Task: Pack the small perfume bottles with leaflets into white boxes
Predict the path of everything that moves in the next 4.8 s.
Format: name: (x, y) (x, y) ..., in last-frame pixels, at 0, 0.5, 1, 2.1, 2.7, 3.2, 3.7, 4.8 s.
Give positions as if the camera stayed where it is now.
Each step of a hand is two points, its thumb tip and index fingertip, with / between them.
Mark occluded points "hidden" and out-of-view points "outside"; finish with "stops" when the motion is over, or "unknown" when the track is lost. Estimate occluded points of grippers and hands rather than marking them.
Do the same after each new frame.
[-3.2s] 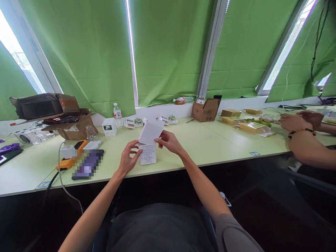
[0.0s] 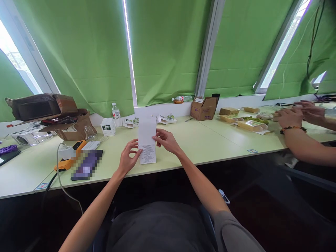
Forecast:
white inner cardboard tray: (147, 130) (146, 130) (146, 131) (145, 135) (146, 136) stops

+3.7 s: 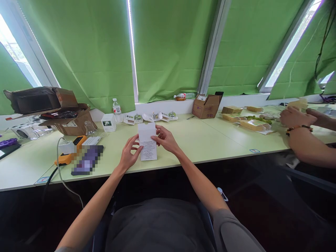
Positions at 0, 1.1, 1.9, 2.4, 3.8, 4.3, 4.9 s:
right hand: (153, 138)/(153, 128) (153, 138)/(151, 132) (153, 138)/(151, 136) (153, 137)/(152, 138) stops

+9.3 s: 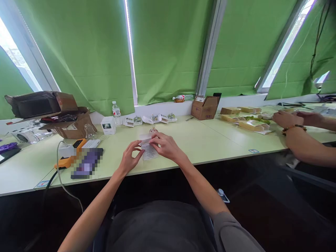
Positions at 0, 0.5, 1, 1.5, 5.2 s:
right hand: (152, 144)/(150, 144) (152, 144)/(149, 145) (152, 144)/(149, 145) (151, 145)/(148, 145) (239, 242)/outside

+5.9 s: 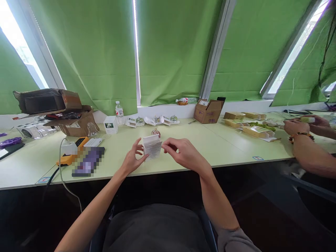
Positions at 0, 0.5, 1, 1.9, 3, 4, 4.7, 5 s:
white printed perfume box: (152, 148) (151, 149) (141, 148) (129, 144) (124, 143) stops
round pink glass perfume bottle: (156, 134) (156, 134) (156, 134) (156, 134) (155, 134) (147, 141) stops
small gold bottle cap: hidden (154, 140) (154, 140) (154, 140) (154, 140) (154, 140) (152, 147) (155, 146)
left hand: (147, 155)/(142, 139) (144, 156)/(146, 147) (135, 152)/(140, 145) (126, 150)/(130, 144) (136, 153)/(135, 149) (137, 153)/(138, 149) stops
right hand: (166, 147)/(164, 151) (166, 157)/(161, 150) (176, 144)/(167, 145) (161, 142)/(161, 144) (158, 137)/(157, 131) (152, 139)/(151, 135) (154, 148)/(153, 148) (157, 147)/(157, 146)

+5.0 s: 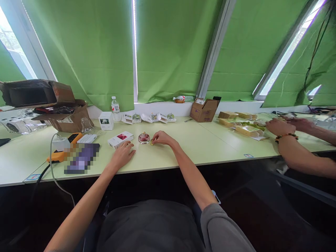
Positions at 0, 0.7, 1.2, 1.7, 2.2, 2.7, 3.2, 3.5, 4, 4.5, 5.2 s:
small gold bottle cap: (152, 143) (152, 140) (154, 138) (154, 139) (155, 138) (154, 141) (154, 141) (153, 140) (153, 140) (154, 138) (151, 134)
left hand: (134, 151)/(134, 147) (134, 151)/(135, 148) (134, 151)/(135, 148) (135, 151)/(134, 148) (135, 151)/(134, 148) (134, 151)/(135, 148) (134, 151)/(135, 148) (134, 151)/(135, 148) (135, 151)/(135, 149) (135, 151)/(135, 147) (147, 139)/(146, 138)
right hand: (153, 144)/(153, 143) (153, 143)/(152, 140) (156, 142)/(153, 138) (158, 141)/(153, 140) (156, 139)/(155, 137) (163, 139)/(160, 136) (159, 137)/(156, 137) (157, 139)/(153, 138) (155, 142)/(153, 140) (154, 139)/(153, 138) (151, 135)/(151, 135)

